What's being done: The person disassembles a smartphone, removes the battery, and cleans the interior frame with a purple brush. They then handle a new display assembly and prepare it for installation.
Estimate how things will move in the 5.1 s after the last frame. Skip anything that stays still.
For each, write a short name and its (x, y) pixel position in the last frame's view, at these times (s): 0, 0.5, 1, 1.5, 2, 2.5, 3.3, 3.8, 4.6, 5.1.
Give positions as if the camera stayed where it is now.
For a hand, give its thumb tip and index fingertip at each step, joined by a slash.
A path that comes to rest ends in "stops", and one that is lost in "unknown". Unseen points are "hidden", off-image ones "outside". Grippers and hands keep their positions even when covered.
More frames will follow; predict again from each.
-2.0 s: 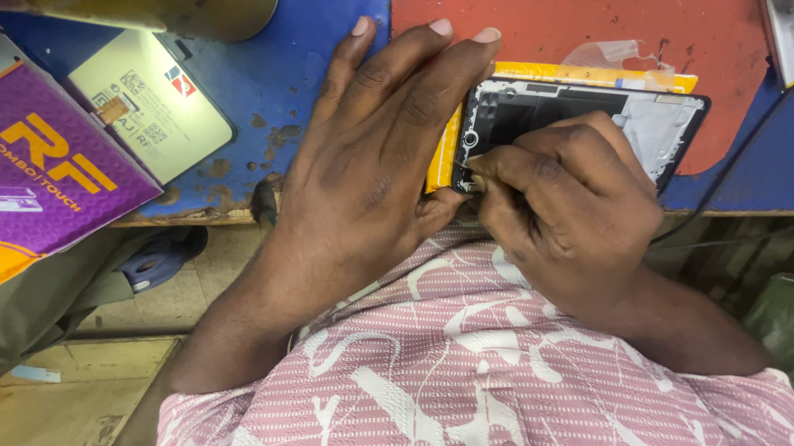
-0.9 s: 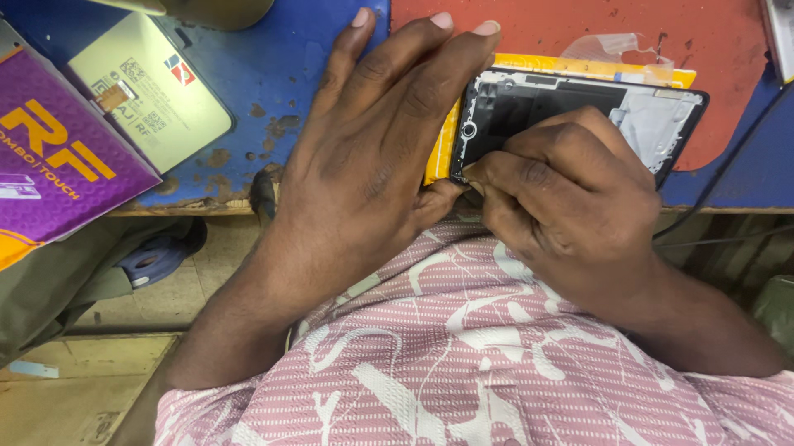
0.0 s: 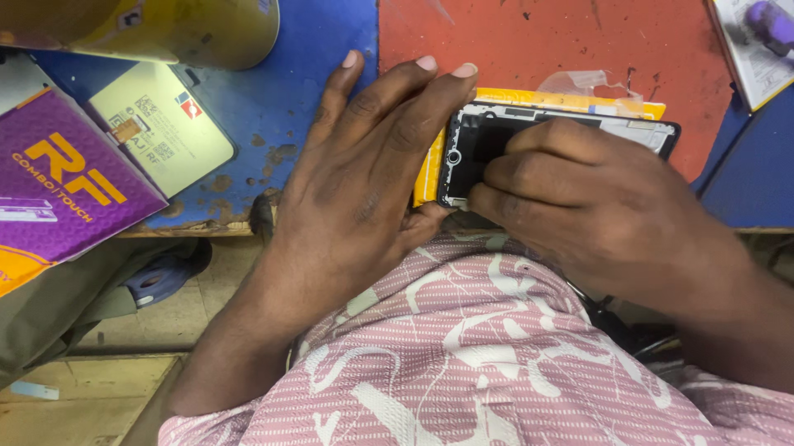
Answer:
black and silver phone frame: (558, 146) (549, 161) (558, 135) (556, 143) (544, 137) (548, 123) (541, 136) (543, 131) (545, 131) (548, 122)
orange padded packet: (536, 130) (533, 144) (532, 120) (533, 123) (524, 122) (525, 110) (524, 123) (524, 118) (525, 117) (526, 109)
small metal blade: hidden (567, 195) (615, 190) (659, 185) stops
purple brush: (775, 27) (775, 27) (775, 27) outside (605, 214) (572, 206) (663, 94) (784, 95) (763, 190) (755, 187)
left hand: (445, 207)/(462, 75) (444, 216)/(468, 75) (457, 222)/(455, 91) (446, 219)/(456, 89) (437, 208)/(436, 88) (438, 198)/(444, 68) (454, 208)/(428, 46) (449, 204)/(436, 45) (452, 198)/(443, 49) (452, 195)/(448, 45)
right hand: (507, 225)/(473, 191) (601, 194)/(597, 179) (702, 168)/(719, 165) outside (627, 226)/(617, 195) (617, 234)/(615, 214) (646, 121)/(648, 100) (748, 133)/(756, 119) (724, 218)/(737, 193) (768, 177)/(768, 170)

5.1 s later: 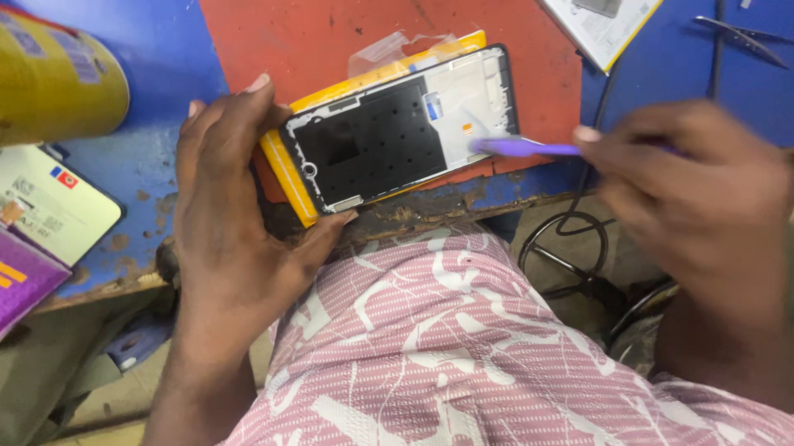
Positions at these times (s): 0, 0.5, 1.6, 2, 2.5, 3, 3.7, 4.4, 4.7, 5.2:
black and silver phone frame: (401, 129) (395, 146) (340, 163) (301, 195) stops
orange padded packet: (380, 121) (375, 137) (327, 156) (284, 191) stops
purple brush: (566, 149) (583, 62) (669, 6) (608, 74) (546, 86) (580, 112) stops
purple and orange RF sleeve: (20, 279) (20, 279) (20, 279) (20, 279) (20, 279) (6, 313) (90, 364) outside stops
new display assembly with orange flex cable: (37, 211) (37, 211) (37, 211) (37, 211) (37, 211) (37, 211) (238, 241) (373, 203) (392, 212) (424, 101)
left hand: (347, 213)/(262, 91) (347, 222)/(261, 97) (351, 234)/(219, 114) (238, 340)/(227, 337) (249, 298)/(237, 280) (27, 326)/outside (158, 381)/(135, 365) (52, 303)/outside (235, 264)/(227, 194) (367, 267)/(314, 161)
right hand: (621, 128)/(620, 121) (638, 117)/(630, 114) (655, 157)/(652, 137) (637, 113)/(637, 102) (541, 157)/(546, 154) (295, 299)/(273, 314) (206, 298)/(200, 228) (411, 218)/(396, 169) (448, 235)/(411, 169) (426, 193)/(416, 104)

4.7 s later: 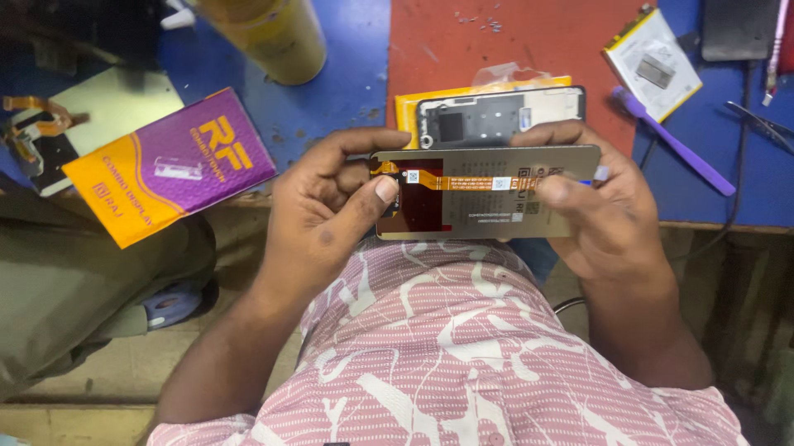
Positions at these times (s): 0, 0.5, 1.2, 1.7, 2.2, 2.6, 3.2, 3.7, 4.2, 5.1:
new display assembly with orange flex cable: (486, 192) (533, 114) (532, 96) (522, 99) (528, 112) (531, 104) (524, 111) (529, 107) (533, 107) (538, 107)
left hand: (387, 183)/(393, 133) (477, 216)/(464, 124) (474, 227)/(495, 188) (449, 235)/(487, 227) (445, 245)/(483, 230) (461, 249)/(481, 208) (453, 246)/(475, 211) (452, 244)/(473, 208) (449, 251)/(470, 218) (441, 261)/(465, 238)
right hand: (563, 187)/(532, 145) (543, 162)/(542, 104) (536, 144)/(535, 88) (533, 146)/(528, 92) (540, 149)/(536, 84) (539, 152)/(538, 93) (537, 154)/(532, 98) (542, 148)/(540, 93) (557, 145)/(553, 88) (629, 137)/(563, 86)

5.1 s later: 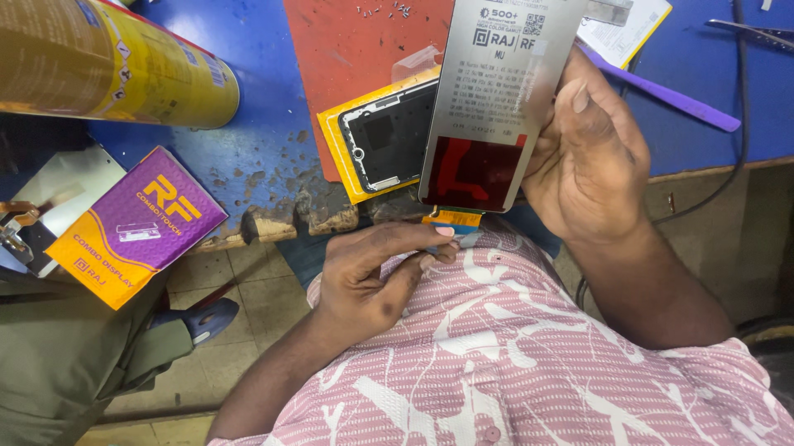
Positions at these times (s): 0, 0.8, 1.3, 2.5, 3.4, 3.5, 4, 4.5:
new display assembly with orange flex cable: (502, 68) (502, 69) (507, 68) (505, 66) (519, 80) (519, 83) (515, 95) (516, 95)
left hand: (427, 259)/(441, 234) (429, 259)/(441, 234) (418, 264)/(441, 251) (415, 269)/(445, 252) (432, 281)/(449, 266) (432, 282)/(448, 267) (433, 282)/(448, 268) (435, 275)/(444, 264)
right hand: (592, 92)/(518, 40) (599, 102)/(516, 43) (606, 102)/(522, 41) (609, 93)/(516, 44) (610, 101)/(471, 73) (609, 103)/(470, 77) (604, 121)/(461, 100) (603, 122)/(467, 98)

